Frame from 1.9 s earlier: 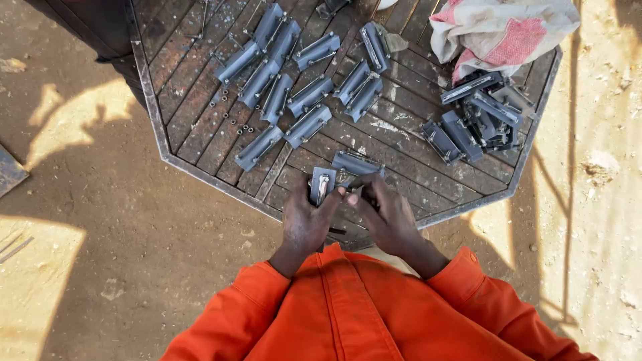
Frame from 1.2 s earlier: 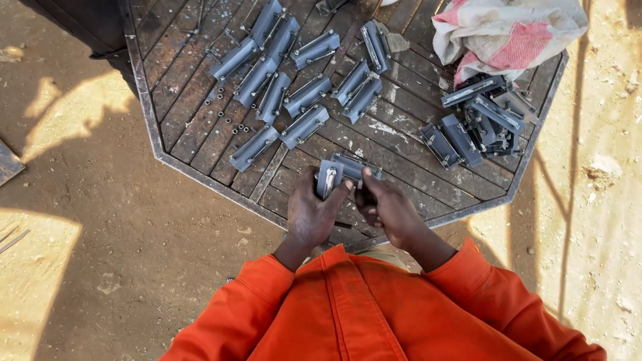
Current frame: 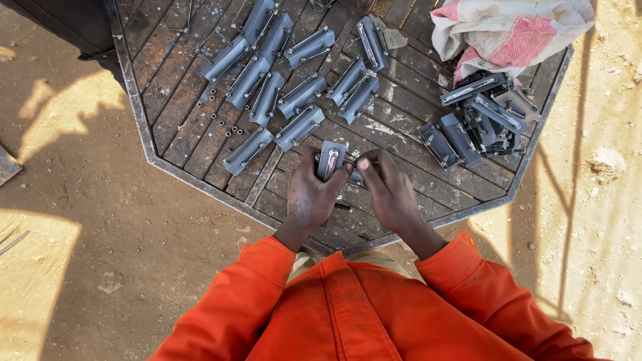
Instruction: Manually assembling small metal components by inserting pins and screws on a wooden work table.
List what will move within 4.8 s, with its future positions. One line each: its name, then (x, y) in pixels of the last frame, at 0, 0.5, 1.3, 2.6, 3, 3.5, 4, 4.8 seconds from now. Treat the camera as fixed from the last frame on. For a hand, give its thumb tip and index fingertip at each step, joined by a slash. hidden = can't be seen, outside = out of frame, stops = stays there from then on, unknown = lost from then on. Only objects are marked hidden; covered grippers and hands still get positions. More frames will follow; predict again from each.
grey metal angle bracket with bolts: (331, 162) (333, 166) (305, 190) (309, 181) (307, 193) (308, 194) (319, 187) (315, 192)
left hand: (351, 169)/(331, 169) (350, 174)/(331, 162) (330, 200)/(307, 185) (329, 202)/(297, 167) (334, 201)/(305, 180) (342, 205)/(305, 178) (338, 217)/(308, 170) (333, 215)/(305, 181)
right hand: (365, 160)/(357, 167) (360, 161)/(351, 184) (353, 189)/(344, 176) (340, 203)/(340, 199) (337, 215)/(337, 207) (340, 209)/(339, 213) (347, 194)/(347, 225) (352, 218)/(352, 211)

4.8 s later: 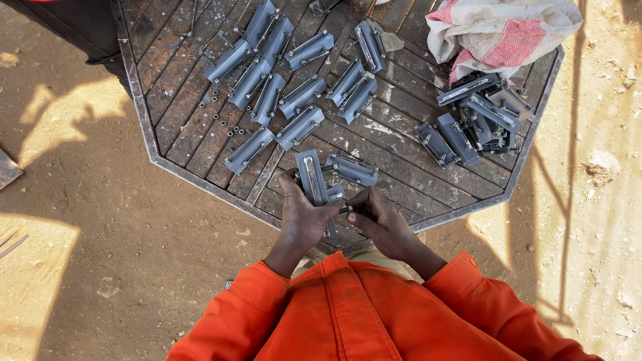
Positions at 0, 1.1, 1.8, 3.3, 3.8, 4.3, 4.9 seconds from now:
grey metal angle bracket with bolts: (315, 187) (314, 198) (319, 188) (300, 184) (316, 193) (298, 198) (324, 208)
left hand: (333, 209)/(305, 177) (346, 213)/(302, 183) (340, 207)/(311, 178) (324, 205)/(297, 178) (321, 210)/(305, 164) (313, 220)/(295, 169) (302, 176)/(324, 168)
right hand: (352, 212)/(352, 205) (348, 218)/(345, 212) (356, 191)/(357, 229) (332, 195)/(337, 215) (333, 197)/(335, 219) (325, 210)/(342, 230) (370, 190)/(360, 186)

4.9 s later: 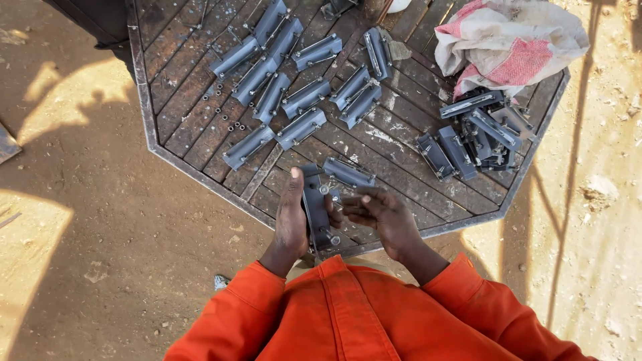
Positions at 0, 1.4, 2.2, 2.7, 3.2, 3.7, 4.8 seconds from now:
grey metal angle bracket with bolts: (316, 209) (368, 210) (329, 210) (298, 201) (247, 196) (216, 183) (192, 189)
left hand: (297, 175)/(320, 169) (355, 193)/(352, 175) (318, 198)/(322, 186) (284, 196)/(297, 185) (232, 189)/(250, 179) (202, 181)/(225, 175) (178, 176)/(201, 193)
right hand: (365, 195)/(355, 190) (383, 203)/(382, 186) (342, 205)/(342, 210) (311, 179)/(324, 218) (255, 179)/(265, 201) (212, 181)/(225, 186) (228, 115)/(230, 112)

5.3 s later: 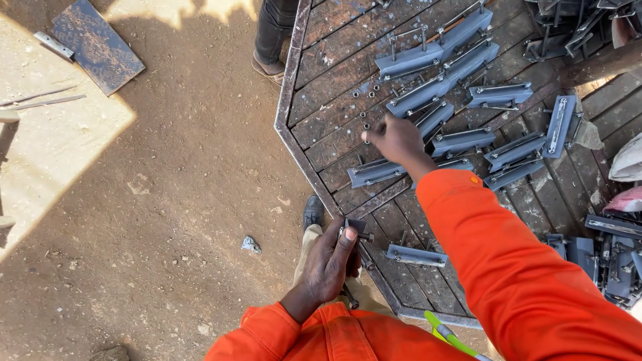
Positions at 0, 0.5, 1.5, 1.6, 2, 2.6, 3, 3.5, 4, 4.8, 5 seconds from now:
grey metal angle bracket with bolts: (355, 244) (343, 237) (334, 241) (334, 241) (315, 215) (354, 217) (386, 240) (432, 266) (467, 297) (490, 302) (486, 297)
small steel nuts: (369, 133) (386, 125) (377, 115) (378, 124) (380, 168) (385, 246) (415, 274) hidden hidden hidden hidden
left hand: (352, 229)/(355, 243) (338, 220)/(343, 238) (339, 212)/(337, 217) (338, 219)/(334, 220) (335, 224)/(306, 198) (367, 231)/(349, 191) (402, 254)/(384, 214) (455, 291)/(440, 241) (486, 316)/(471, 260) (507, 321)/(496, 269) (498, 312)/(493, 263)
right hand: (361, 134)/(377, 137) (393, 111)/(379, 117) (366, 110)/(371, 118) (359, 117)/(376, 113) (363, 139)/(365, 145) (393, 253)/(383, 245) (426, 284)/(416, 275) (454, 299)/(472, 335) (505, 341)/outside (525, 348)/outside (525, 358)/outside

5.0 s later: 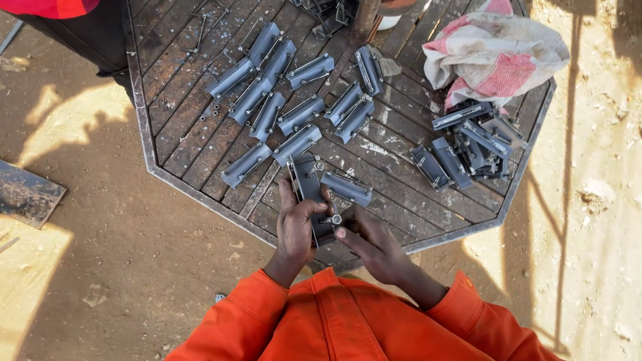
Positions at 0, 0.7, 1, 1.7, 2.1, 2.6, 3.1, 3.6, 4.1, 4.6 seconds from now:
grey metal angle bracket with bolts: (311, 199) (312, 196) (339, 191) (407, 145) (425, 147) stops
grey metal angle bracket with bolts: (355, 120) (355, 120) (355, 120) (355, 120) (355, 120) (358, 122) (384, 143) (365, 168) (339, 195) (327, 212)
small steel nuts: hidden hidden hidden hidden hidden hidden (442, 203) (420, 205) (392, 207) (358, 209)
left hand: (321, 203)/(304, 171) (321, 200)/(307, 169) (350, 199)/(337, 163) (428, 150)/(405, 140) (406, 134)/(402, 121) (363, 147)/(345, 122) (376, 144)/(385, 139) (371, 158)/(373, 169) (346, 181)/(346, 189) (339, 194)/(340, 204)
right hand: (339, 221)/(339, 236) (341, 215)/(327, 240) (366, 208)/(355, 239) (442, 201)/(432, 215) (453, 209)/(449, 223) (445, 209)/(442, 222) (445, 207)/(431, 198) (424, 172)/(410, 167) (366, 196)/(363, 181) (355, 208)/(355, 204)

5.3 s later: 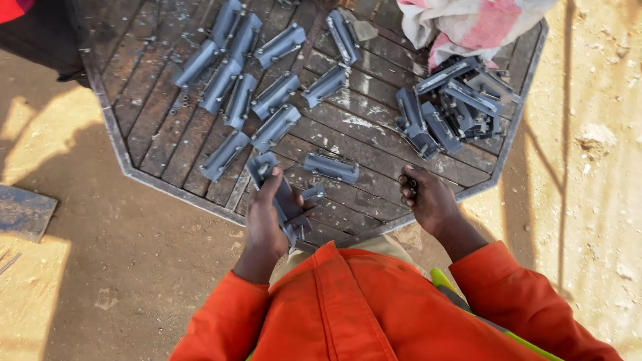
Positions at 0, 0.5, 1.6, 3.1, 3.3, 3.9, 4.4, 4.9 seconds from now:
grey metal angle bracket with bolts: (278, 196) (333, 191) (328, 183) (323, 176) (325, 173) (325, 168) (321, 161) (319, 157)
small steel nuts: (411, 188) hidden (359, 171) hidden hidden hidden hidden hidden
left hand: (278, 168)/(283, 182) (337, 172)/(333, 184) (333, 172)/(337, 183) (335, 159)/(332, 161) (342, 164)/(334, 166) (337, 163)/(330, 152) (333, 158)/(335, 157) (331, 150)/(334, 153)
right hand: (407, 168)/(405, 172) (378, 217)/(385, 215) (359, 180)/(357, 165) (357, 165)/(352, 175) (354, 157)/(365, 184) (357, 153)/(367, 190) (352, 147)/(354, 181) (345, 155)/(346, 175)

